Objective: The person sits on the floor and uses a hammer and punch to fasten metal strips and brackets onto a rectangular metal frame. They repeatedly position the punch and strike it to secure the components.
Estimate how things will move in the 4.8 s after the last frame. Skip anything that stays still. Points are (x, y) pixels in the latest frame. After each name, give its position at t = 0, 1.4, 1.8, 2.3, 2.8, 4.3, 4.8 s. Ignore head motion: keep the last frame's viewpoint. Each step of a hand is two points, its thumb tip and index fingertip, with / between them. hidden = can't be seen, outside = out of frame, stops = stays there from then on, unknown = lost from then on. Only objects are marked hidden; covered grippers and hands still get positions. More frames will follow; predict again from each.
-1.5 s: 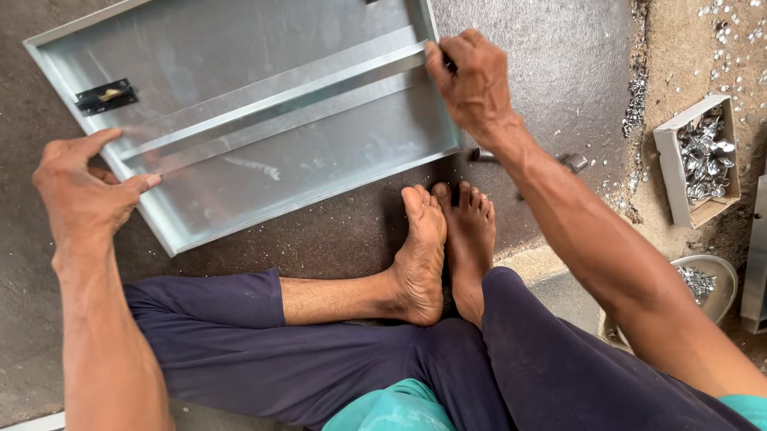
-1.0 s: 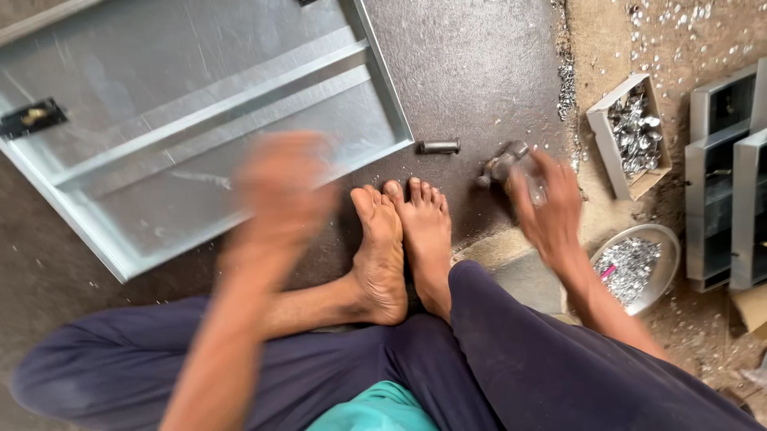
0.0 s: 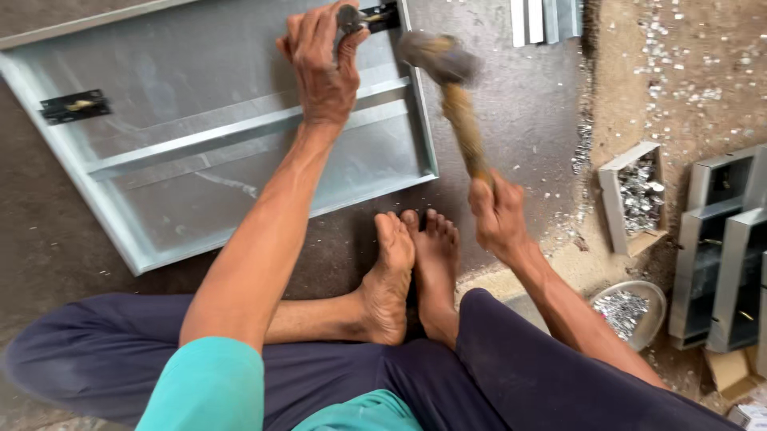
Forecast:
metal tray frame with centre strip: (222, 126) (222, 126) (222, 126) (240, 120) (269, 118) (257, 103) (257, 103)
ball-peen hammer with wooden handle: (463, 126) (543, 228) (555, 226) (555, 226) (555, 226) (505, 158) outside
short steel punch: (346, 26) (169, 48) (76, 182) (69, 180) (115, 175) (433, 92) (439, 79)
left hand: (369, 29)/(352, 8) (231, 30)/(224, 19) (135, 188)/(87, 143) (131, 186)/(80, 148) (175, 192)/(122, 147) (443, 98)/(448, 88) (436, 82)/(443, 76)
right hand: (479, 181)/(475, 198) (544, 247)/(543, 246) (594, 128)/(604, 117) (419, 115)/(435, 105) (450, 113)/(462, 104) (531, 222)/(522, 215) (665, 272)/(609, 236)

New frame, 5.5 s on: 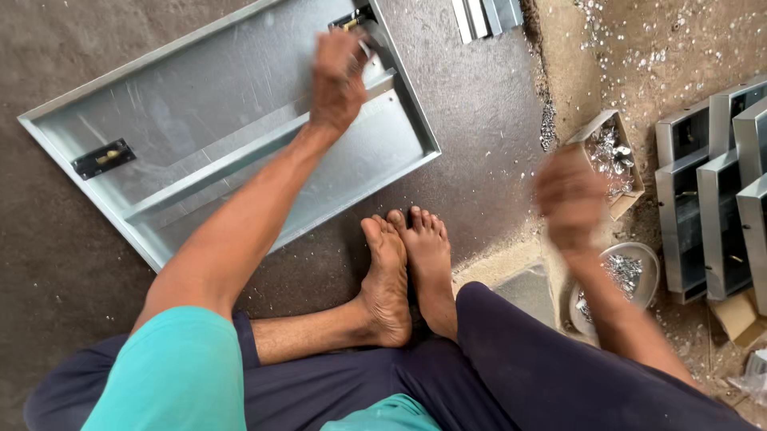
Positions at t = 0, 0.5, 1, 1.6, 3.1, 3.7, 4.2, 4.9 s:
metal tray frame with centre strip: (228, 138) (228, 138) (228, 138) (232, 115) (222, 147) stops
ball-peen hammer with wooden handle: (514, 201) (479, 206) (495, 205) (495, 205) (360, 140) (455, 157) (385, 107) (565, 25)
short steel punch: (362, 50) (311, 26) (273, 216) (196, 137) (280, 170) (294, 100) (283, 94) (198, 87)
left hand: (377, 51)/(373, 38) (323, 30)/(321, 28) (299, 225)/(272, 212) (269, 172)/(224, 153) (319, 184)/(277, 173) (291, 107)/(290, 79) (280, 103)/(276, 81) (252, 134)/(190, 99)
right hand: (581, 154)/(555, 182) (489, 247)/(489, 250) (548, 141)/(551, 136) (318, 145)/(321, 122) (402, 182)/(420, 196) (439, 192)/(452, 209) (426, 155)/(434, 182) (516, 81)/(465, 103)

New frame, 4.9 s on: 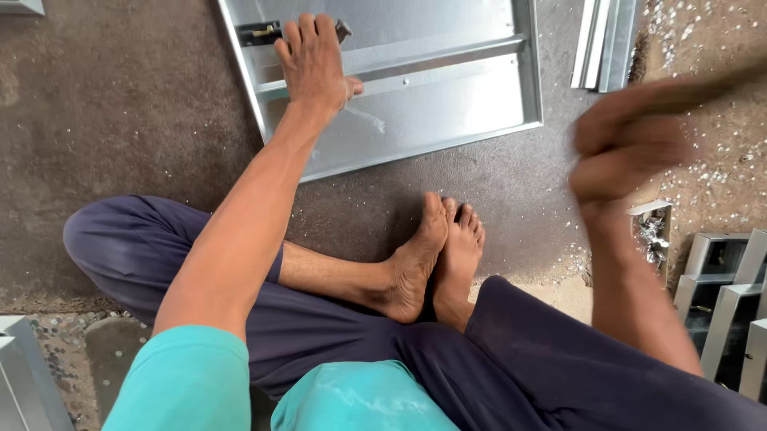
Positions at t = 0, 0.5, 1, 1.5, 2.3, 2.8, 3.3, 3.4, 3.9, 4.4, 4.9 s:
metal tray frame with centre strip: (383, 60) (383, 60) (339, 65) (305, 70) stops
ball-peen hammer with wooden handle: (707, 86) (504, 204) (517, 209) (517, 209) (517, 209) (517, 209) (517, 209) (517, 209) (534, 187) (717, 116) outside
short steel punch: (340, 32) (413, 109) (400, 146) (385, 189) (307, 161) (297, 169) (326, 160) (303, 139) (430, 23) (447, 63) (415, 4)
left hand: (358, 91)/(330, 38) (424, 137)/(402, 117) unknown
right hand: (640, 119)/(577, 128) (524, 231)/(539, 228) (525, 76)/(498, 77) (459, 181)/(475, 158) (596, 134)/(599, 126) (427, 88)/(435, 98) (465, 113)/(473, 107) (492, 165)/(510, 146) (530, 233)/(527, 234) (612, 171)/(574, 173) (688, 153)/(634, 160)

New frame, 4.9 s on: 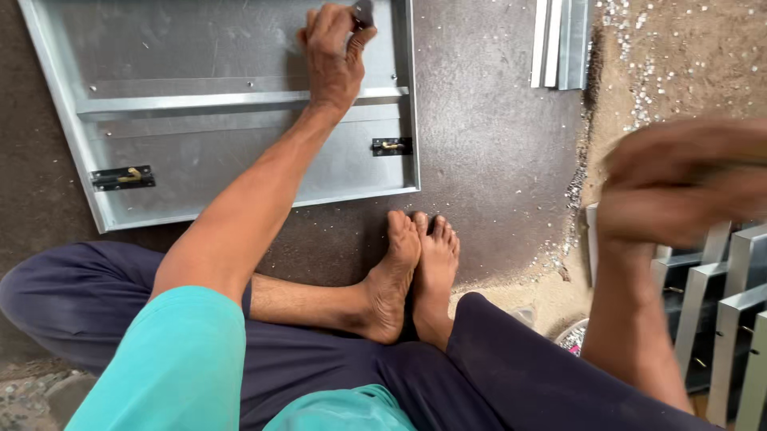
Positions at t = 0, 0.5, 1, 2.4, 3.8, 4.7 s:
ball-peen hammer with wooden handle: (737, 156) (494, 198) (497, 221) (497, 221) (715, 241) (516, 218)
short steel punch: (361, 17) (335, 53) (364, 172) (395, 168) (437, 84) (373, 84)
left hand: (382, 20)/(366, 18) (360, 78)/(351, 66) (378, 185)/(362, 170) (402, 182)/(387, 169) (438, 98)/(438, 76) (385, 110)/(378, 98)
right hand: (645, 163)/(595, 170) (500, 235)/(508, 243) (576, 187)/(577, 186) (469, 135)/(475, 124) (654, 244)/(608, 243) (500, 258)/(503, 262)

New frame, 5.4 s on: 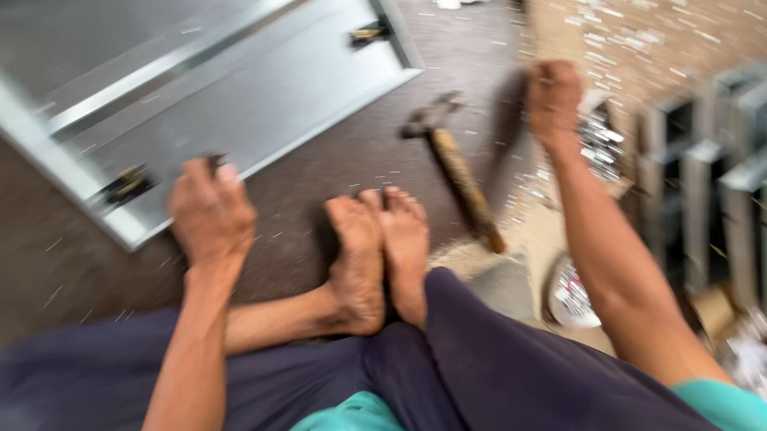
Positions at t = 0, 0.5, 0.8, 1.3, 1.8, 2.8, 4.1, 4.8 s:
metal tray frame with centre strip: (192, 72) (142, 81) (236, 87) (175, 104) (175, 104) (175, 104) (175, 104) (509, 121)
ball-peen hammer with wooden handle: (458, 174) (458, 174) (458, 174) (410, 132) (302, 112) (354, 65) (450, 156) (451, 158)
short steel punch: (215, 165) (214, 137) (214, 116) (258, 148) (208, 85) (217, 14) (265, 168) hidden
left hand: (228, 166)/(215, 169) (145, 96)/(102, 94) (268, 148)/(207, 136) (290, 166)/(247, 167) (214, 105)/(215, 101) (219, 39)/(209, 28) (262, 175)/(216, 163) (266, 137)/(260, 65)
right hand: (533, 62)/(537, 65) (280, 84)/(272, 52) (374, 143)/(382, 113) (454, 186)/(448, 177) (379, 155)/(383, 174) (406, 129)/(412, 157) (476, 183)/(488, 164) (567, 248)/(557, 223)

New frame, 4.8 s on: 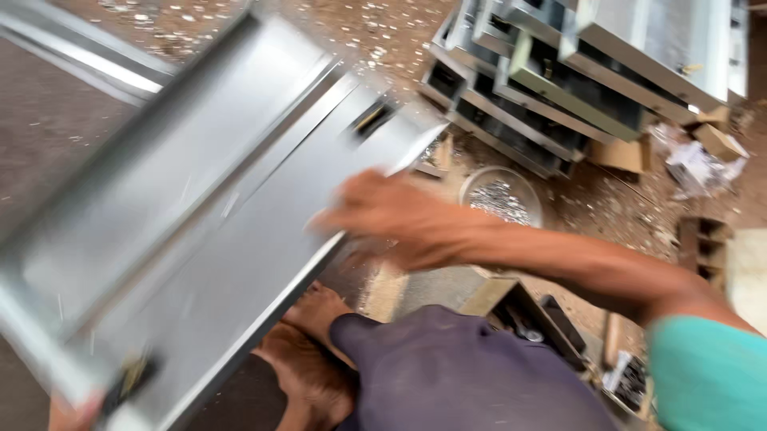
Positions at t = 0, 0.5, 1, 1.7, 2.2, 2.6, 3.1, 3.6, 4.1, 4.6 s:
metal tray frame with centre strip: (210, 221) outside outside hidden hidden hidden hidden hidden hidden hidden
short steel punch: hidden hidden (234, 210) (203, 233) (203, 233) (190, 238) (259, 202) (266, 204) stops
plain metal tray frame with two latches: hidden hidden hidden hidden hidden hidden outside (56, 345) (77, 350) (81, 349)
long folded metal strip: (90, 42) (90, 42) (90, 42) (90, 42) (90, 42) (90, 42) (90, 42) (90, 42) (56, 133) (28, 153)
left hand: (83, 358)/(65, 310) (463, 50)/(459, 24) (256, 242)/(241, 229) outside/(158, 387) outside outside (145, 339)/(132, 381) (222, 338)/(181, 357) (222, 337)/(201, 352) (223, 337)/(201, 354)
right hand: (349, 249)/(331, 238) (745, 40)/(751, 41) (484, 83)/(457, 103) (73, 380)/outside (201, 362)/(190, 351) (218, 250)/(217, 216) (301, 195)/(302, 179) (217, 101)/(231, 115) (149, 104)/(162, 79) (202, 137)/(195, 119)

